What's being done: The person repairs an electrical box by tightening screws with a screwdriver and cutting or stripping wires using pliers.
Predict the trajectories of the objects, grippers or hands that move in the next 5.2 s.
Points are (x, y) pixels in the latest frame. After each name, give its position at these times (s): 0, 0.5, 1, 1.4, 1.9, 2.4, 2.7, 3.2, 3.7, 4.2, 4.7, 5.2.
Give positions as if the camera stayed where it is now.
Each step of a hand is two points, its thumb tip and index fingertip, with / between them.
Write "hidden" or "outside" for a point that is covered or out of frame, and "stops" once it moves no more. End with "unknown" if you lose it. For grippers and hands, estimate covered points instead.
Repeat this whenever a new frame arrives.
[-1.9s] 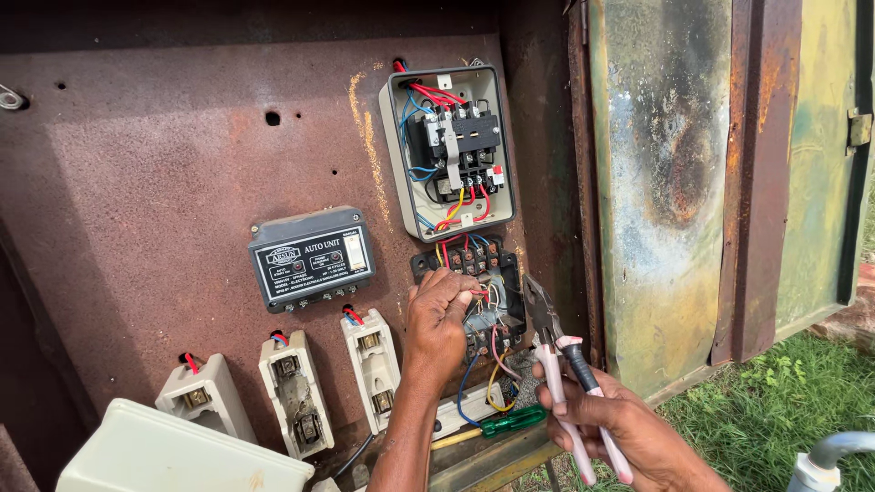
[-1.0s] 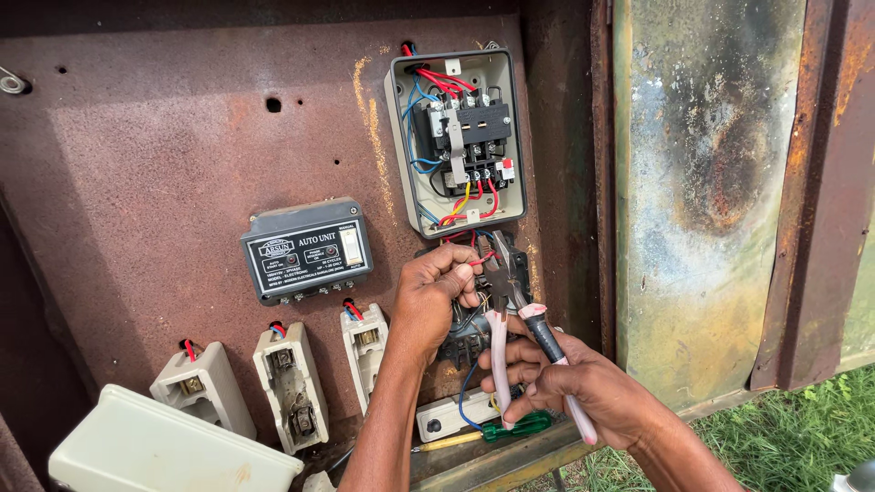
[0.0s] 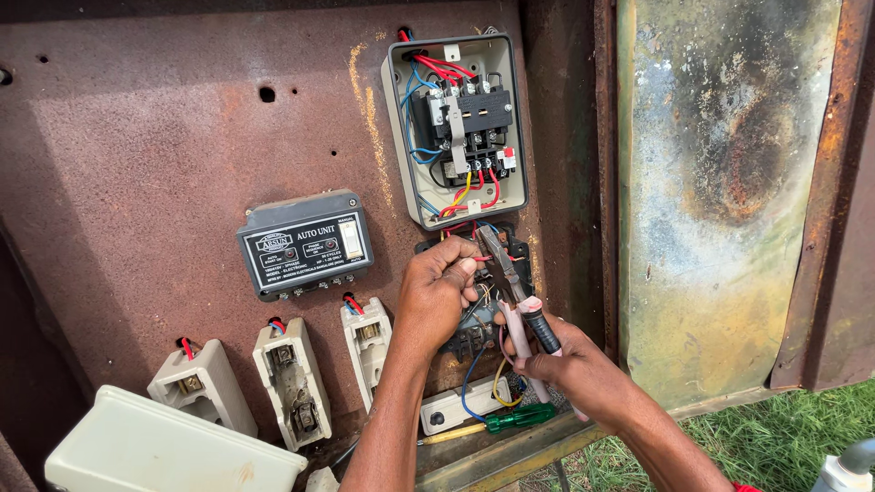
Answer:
pink-handled pliers: (524, 317) (519, 317) (517, 317) (520, 319) (529, 320) (531, 336) (542, 348) (545, 355) (524, 321) (523, 318) (518, 331) (517, 323)
left hand: (475, 260)/(485, 263) (473, 262)/(485, 266) (473, 263)/(486, 263) (474, 265)/(486, 267) (486, 272)/(489, 272) (484, 267)/(487, 264) (482, 262)/(490, 260) (482, 257)/(488, 260) (479, 258)/(485, 268) (476, 269)/(477, 270) (469, 290)/(479, 274) (474, 275)/(477, 281)
right hand: (520, 366)/(502, 329) (514, 360)/(497, 337) (530, 380)/(489, 321) (531, 382)/(491, 321) (511, 346)/(507, 350) (517, 342)/(508, 355) (532, 354)/(529, 362) (527, 391)/(511, 365) (514, 357)/(501, 340) (516, 359)/(505, 327) (516, 373)/(499, 358) (519, 348)/(511, 291)

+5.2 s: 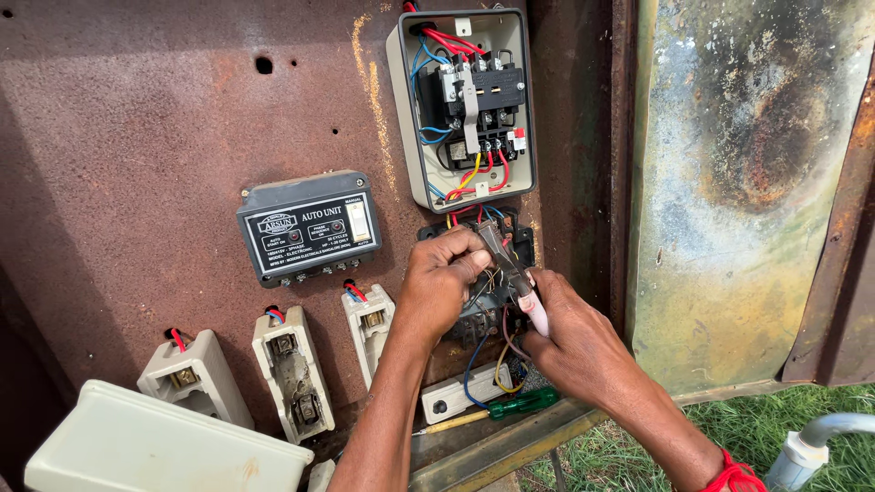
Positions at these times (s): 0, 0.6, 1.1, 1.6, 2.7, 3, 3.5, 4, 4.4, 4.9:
pink-handled pliers: (533, 309) (540, 313) (543, 313) (544, 315) (513, 303) (510, 295) (513, 293) (527, 303) (544, 310) (540, 316)
red wire: (492, 250) (498, 250) (503, 260) (493, 261) (482, 228) (483, 219) (490, 216) (499, 235) (505, 260) (501, 260)
left hand: (487, 259)/(490, 265) (497, 250)/(495, 260) (490, 265)/(500, 258) (492, 268)/(499, 258) (488, 226)/(487, 263) (485, 215)/(483, 251) (489, 214)/(485, 249) (494, 233)/(495, 244) (493, 260)/(500, 251) (494, 264)/(494, 256)
right hand: (536, 335)/(527, 275) (525, 348)/(502, 300) (542, 346)/(516, 310) (529, 343)/(515, 299) (488, 296)/(485, 288) (493, 288)/(484, 280) (495, 284)/(487, 278) (505, 318)/(504, 293) (528, 335)/(506, 310) (512, 334)/(519, 321)

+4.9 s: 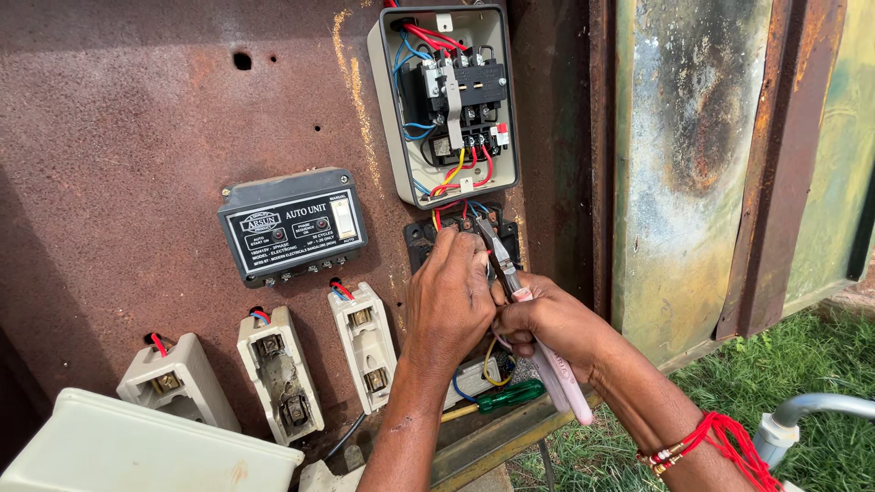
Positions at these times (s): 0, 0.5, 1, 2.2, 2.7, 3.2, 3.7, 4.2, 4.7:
pink-handled pliers: (525, 306) (498, 303) (498, 291) (528, 299) (533, 306) (526, 310) (528, 315) (507, 304) (514, 321)
red wire: (485, 251) (472, 237) (475, 218) (487, 245) (491, 250) (489, 252) (487, 251) (480, 232) (457, 268)
left hand: (479, 256)/(478, 248) (476, 240)/(467, 260) (473, 216)/(467, 249) (474, 248)/(482, 240) (478, 255)/(483, 241) (490, 267)/(487, 249) (481, 250)/(481, 257) (475, 230)/(476, 266) (443, 261)/(459, 277)
right hand: (499, 325)/(504, 312) (473, 298)/(464, 282) (484, 286)/(482, 285) (513, 319)/(491, 290) (511, 327)/(499, 301) (507, 335)/(502, 315) (510, 338)/(504, 314) (487, 307)/(479, 296) (488, 327)/(484, 294)

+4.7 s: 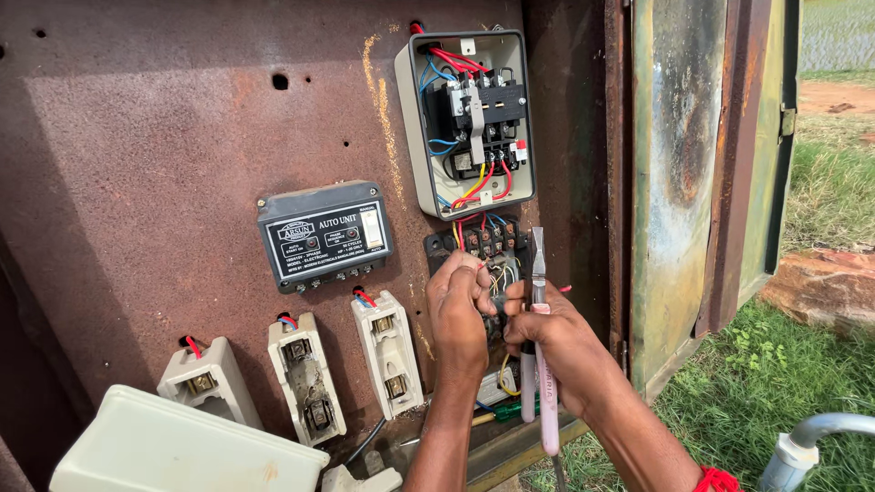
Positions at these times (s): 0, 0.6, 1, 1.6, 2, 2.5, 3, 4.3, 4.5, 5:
pink-handled pliers: (539, 325) (559, 350) (554, 350) (542, 339) (544, 334) (520, 314) (517, 305) (544, 315) stops
red wire: (483, 273) (498, 279) (505, 282) (504, 281) (504, 282) (494, 251) (494, 233) (500, 256) stops
left hand: (469, 266)/(485, 281) (494, 280)/(500, 275) (491, 292)/(502, 274) (513, 308)/(500, 279) (499, 293)/(502, 284) (491, 252)/(490, 275) (489, 228)/(486, 263) (500, 255)/(507, 271) (499, 255)/(505, 273) (497, 253)/(502, 265)
right hand: (513, 331)/(508, 299) (541, 361)/(518, 331) (534, 364)/(514, 332) (521, 355)/(505, 328) (525, 355)/(525, 334) (500, 311)/(493, 297) (503, 294)/(501, 285) (521, 332)/(506, 301) (521, 332)/(506, 298) (518, 325)/(518, 303)

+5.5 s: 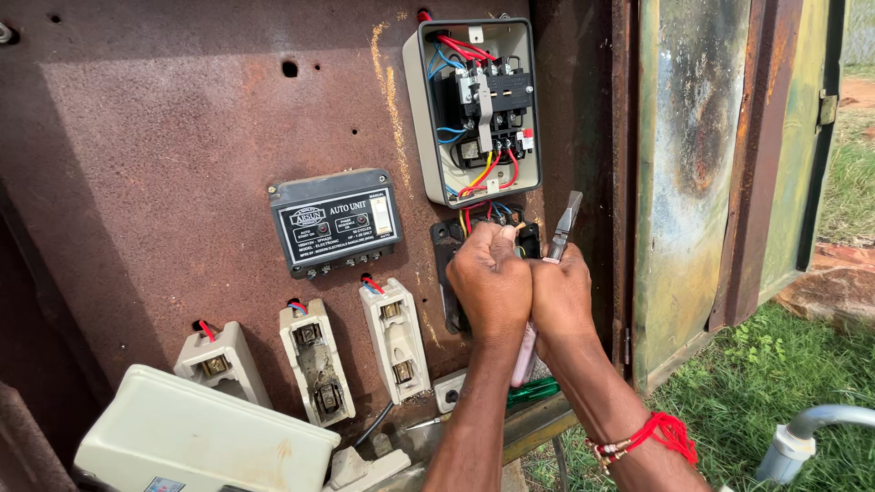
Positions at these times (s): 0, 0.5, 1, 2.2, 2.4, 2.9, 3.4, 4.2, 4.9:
pink-handled pliers: (545, 277) (573, 352) (538, 396) (538, 383) stops
red wire: (511, 231) (498, 243) (469, 256) (481, 263) (483, 262) (478, 241) (477, 229) (499, 234) (513, 229)
left hand: (507, 230)/(507, 241) (494, 241)/(497, 246) (510, 274)/(495, 260) (467, 247)/(482, 249) (469, 241)/(483, 241) (474, 227)/(487, 221) (472, 224)/(482, 215) (490, 227)/(500, 241) (507, 247)/(499, 215)
right hand: (526, 262)/(526, 263) (547, 361)/(529, 318) (538, 415)/(522, 392) (498, 168)/(504, 165) (494, 165)/(499, 162) (501, 165)/(509, 164) (519, 203)/(500, 159) (526, 198)/(518, 173) (536, 243)/(537, 233)

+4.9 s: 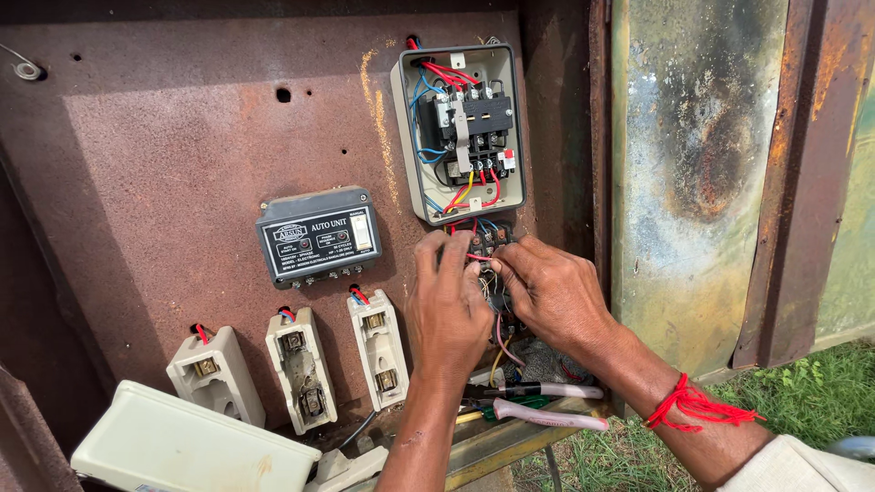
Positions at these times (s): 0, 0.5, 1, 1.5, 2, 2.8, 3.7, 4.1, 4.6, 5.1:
pink-handled pliers: (514, 400) (514, 400) (514, 400) (514, 400) (514, 400) (507, 403) (558, 346) (545, 343) (538, 353) (499, 342)
red wire: (477, 257) (476, 262) (473, 264) (471, 265) (468, 267) (468, 266) (464, 268) (466, 274) stops
left hand: (469, 274)/(462, 244) (465, 262)/(469, 252) (455, 272)/(467, 254) (462, 265)/(471, 258) (462, 267)/(470, 258) (459, 270)/(466, 255) (459, 271)/(466, 263) stops
right hand: (499, 271)/(503, 261) (492, 266)/(494, 265) (480, 271)/(477, 273) (486, 276)/(487, 262) (488, 282)/(484, 262) (496, 433)/(501, 385) (541, 388)/(542, 327) (537, 371)/(537, 317) (545, 391)/(504, 355) (506, 377)/(463, 340)

